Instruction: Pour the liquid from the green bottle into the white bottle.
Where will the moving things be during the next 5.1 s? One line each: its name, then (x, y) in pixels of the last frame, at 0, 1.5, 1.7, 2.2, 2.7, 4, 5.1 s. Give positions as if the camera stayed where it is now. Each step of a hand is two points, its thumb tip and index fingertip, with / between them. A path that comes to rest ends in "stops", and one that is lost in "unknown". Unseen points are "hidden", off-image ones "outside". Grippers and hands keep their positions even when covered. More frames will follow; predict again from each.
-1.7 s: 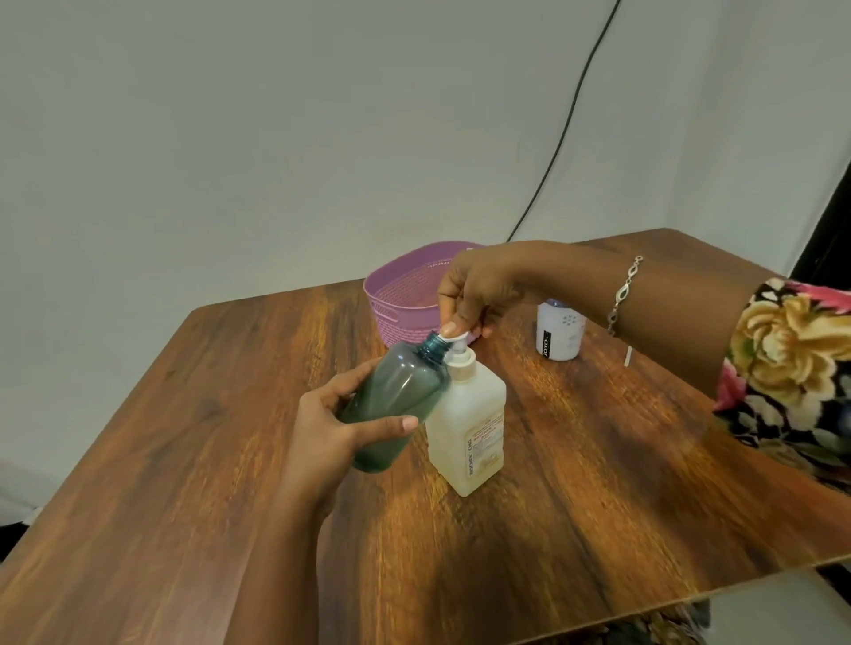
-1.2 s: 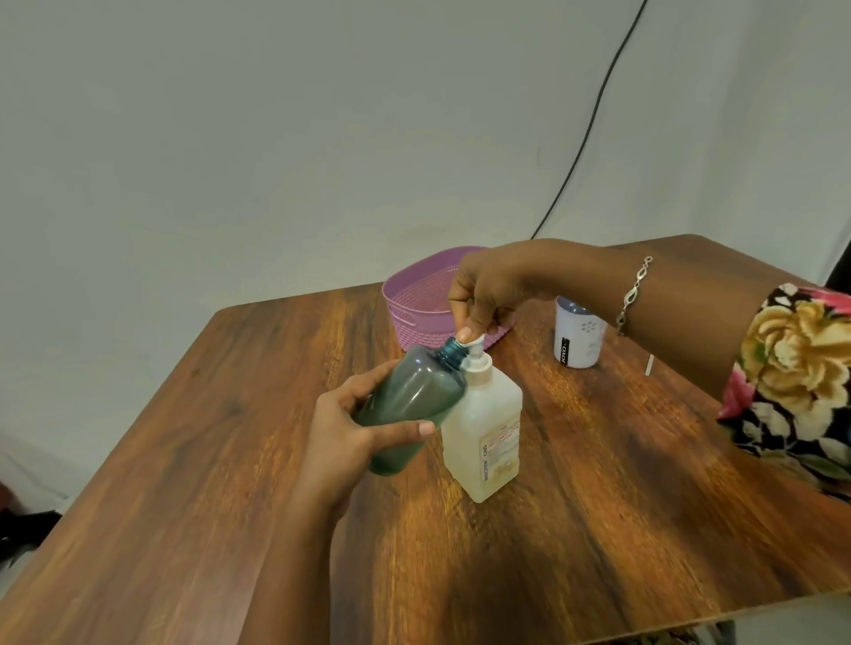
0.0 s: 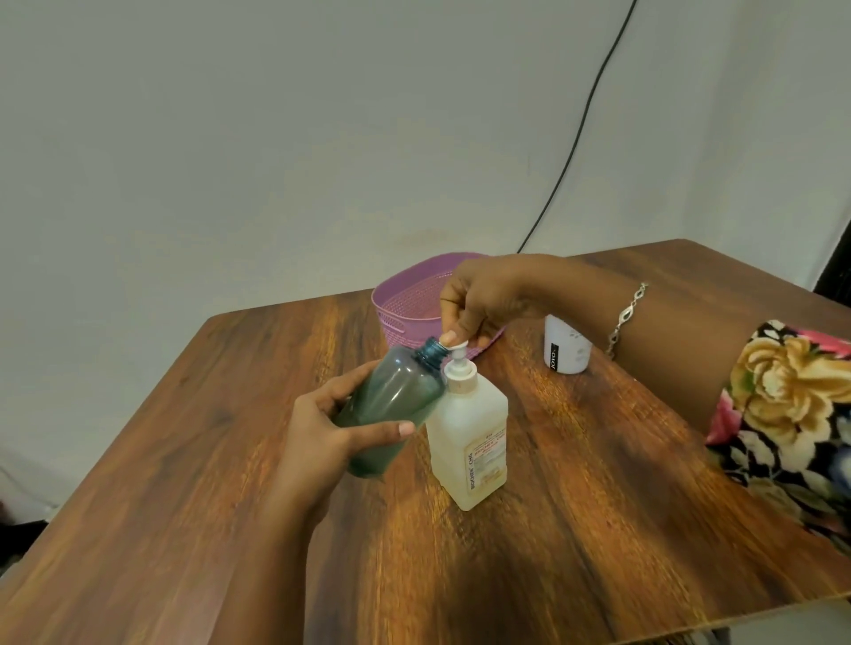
left hand: (410, 441)/(395, 363) (408, 449)/(395, 367) (409, 448)/(394, 368) (408, 445)/(392, 365) (411, 444)/(389, 364) (412, 446)/(382, 377) (411, 443)/(379, 376)
right hand: (447, 342)/(453, 336) (442, 344)/(452, 340) (440, 345)/(449, 343) (433, 341)/(444, 342) (439, 322)/(443, 331) (461, 345)/(439, 347) (453, 350)/(442, 346)

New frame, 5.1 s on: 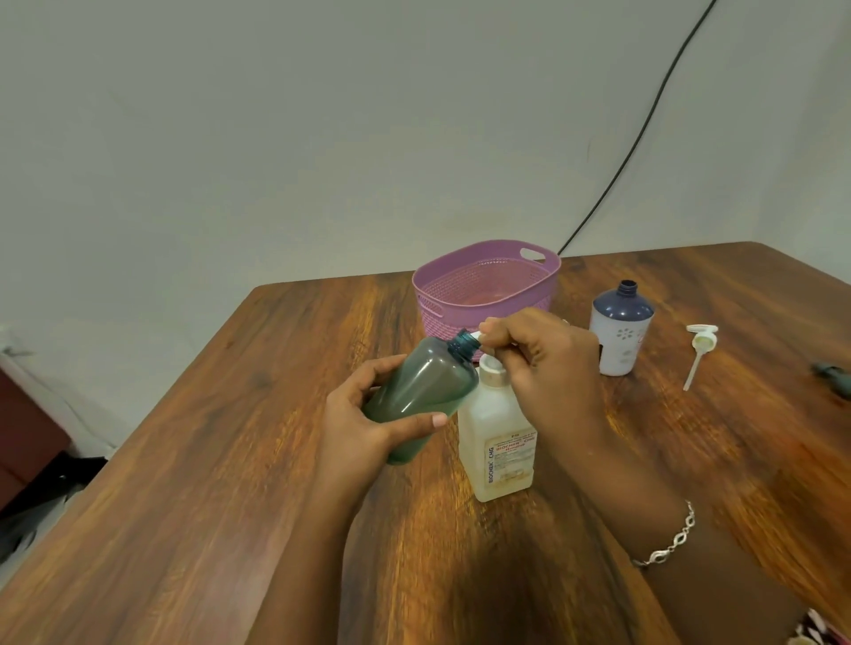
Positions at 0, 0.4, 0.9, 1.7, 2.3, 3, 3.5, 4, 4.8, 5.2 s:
right hand: (496, 339)/(485, 334) (495, 347)/(486, 345) (507, 348)/(485, 346) (498, 335)/(484, 329) (506, 327)/(485, 322) (516, 344)/(485, 341) (518, 346)/(485, 341) (519, 348)/(484, 339) (496, 346)/(489, 354) (512, 354)/(487, 349)

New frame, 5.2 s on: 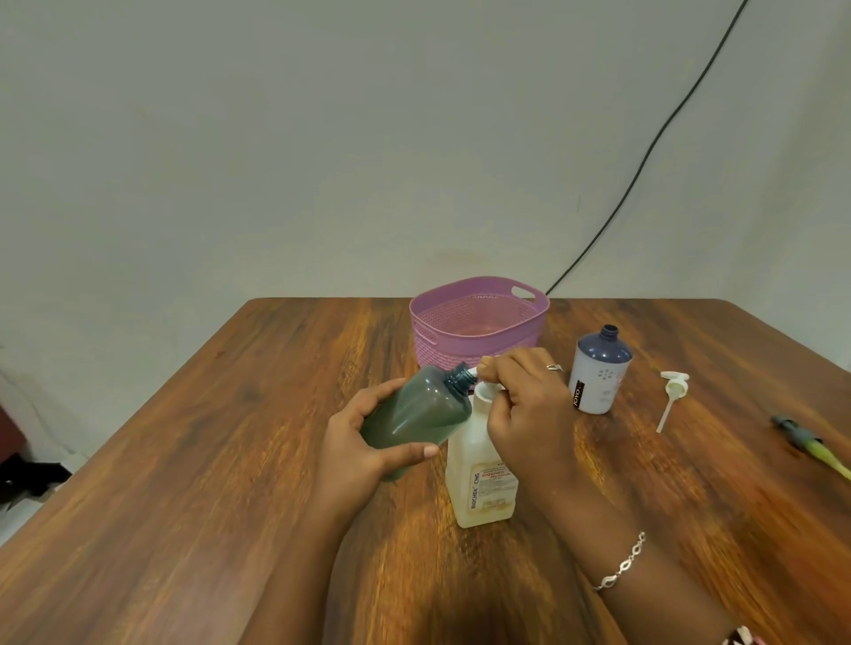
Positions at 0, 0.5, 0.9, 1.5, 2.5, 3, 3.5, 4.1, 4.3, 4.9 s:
right hand: (506, 383)/(483, 377) (511, 376)/(485, 373) (507, 373)/(485, 377) (511, 365)/(487, 365) (514, 359)/(487, 358) (510, 357)/(488, 362) (513, 365)/(488, 365) (510, 377)/(490, 382) (512, 362)/(491, 365) (511, 364)/(489, 369)

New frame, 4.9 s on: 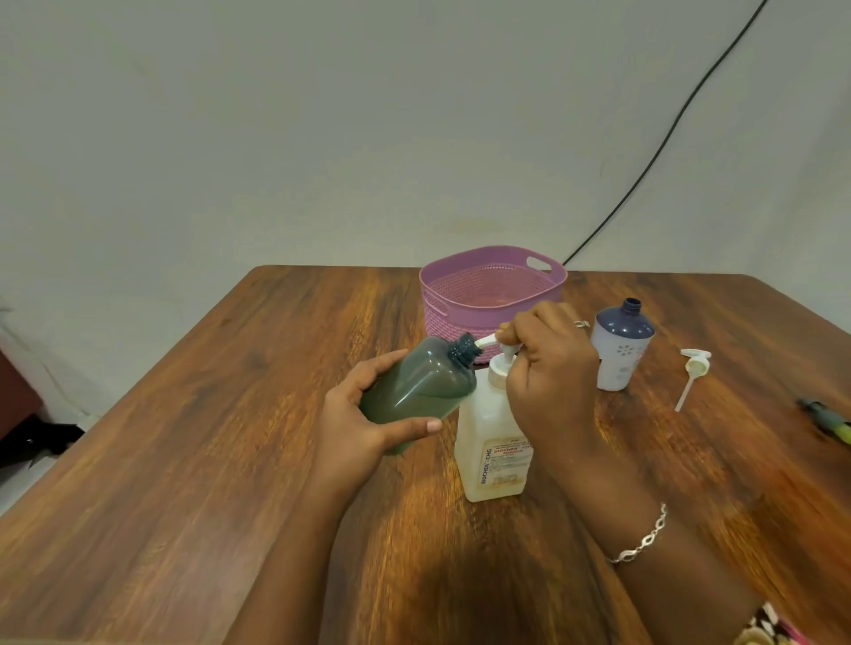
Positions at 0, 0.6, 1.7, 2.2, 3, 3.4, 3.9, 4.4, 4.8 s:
left hand: (444, 435)/(415, 354) (446, 443)/(416, 360) (449, 440)/(418, 357) (447, 438)/(420, 354) (463, 440)/(431, 354) (457, 440)/(429, 353) (455, 435)/(424, 352) (450, 435)/(419, 349) (461, 429)/(426, 348)

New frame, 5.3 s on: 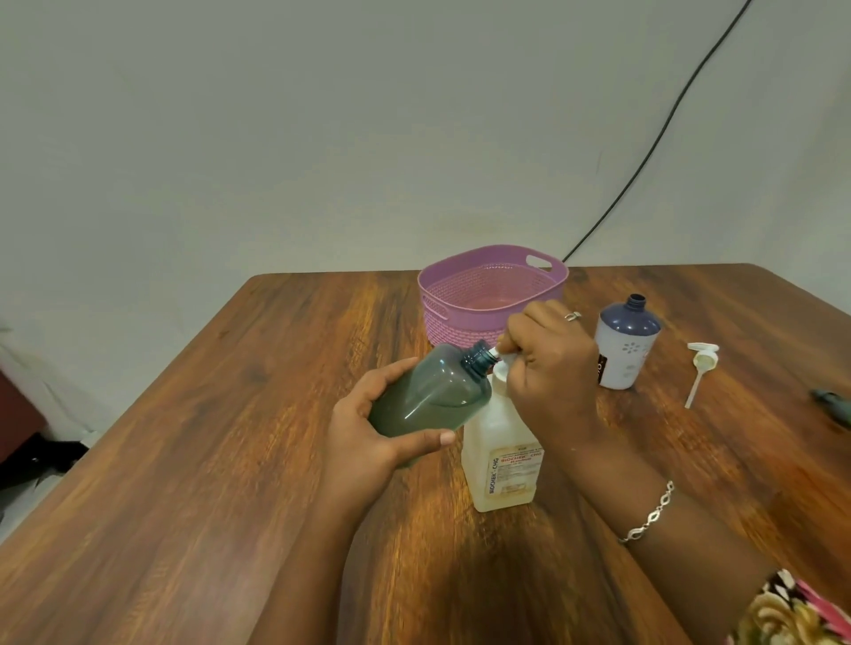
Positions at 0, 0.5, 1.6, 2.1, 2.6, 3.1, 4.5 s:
right hand: (527, 344)/(510, 354) (516, 350)/(496, 358) (541, 336)/(510, 340) (535, 329)/(510, 339) (533, 328)/(511, 339) (530, 333)/(503, 340) (534, 336)/(509, 340)

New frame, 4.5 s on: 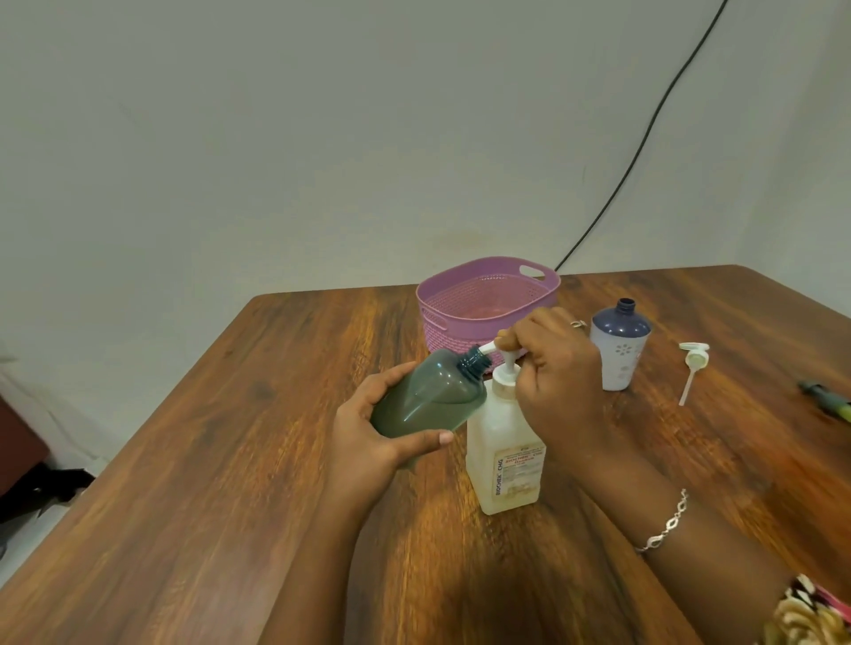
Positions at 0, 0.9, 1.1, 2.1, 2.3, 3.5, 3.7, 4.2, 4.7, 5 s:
right hand: (528, 341)/(505, 346) (529, 339)/(506, 345) (523, 360)/(499, 364) (530, 357)/(501, 355) (535, 345)/(507, 343) (527, 368)/(500, 353) (523, 367)/(499, 367) (526, 360)/(501, 363) (524, 356)/(502, 360) (523, 349)/(502, 355)

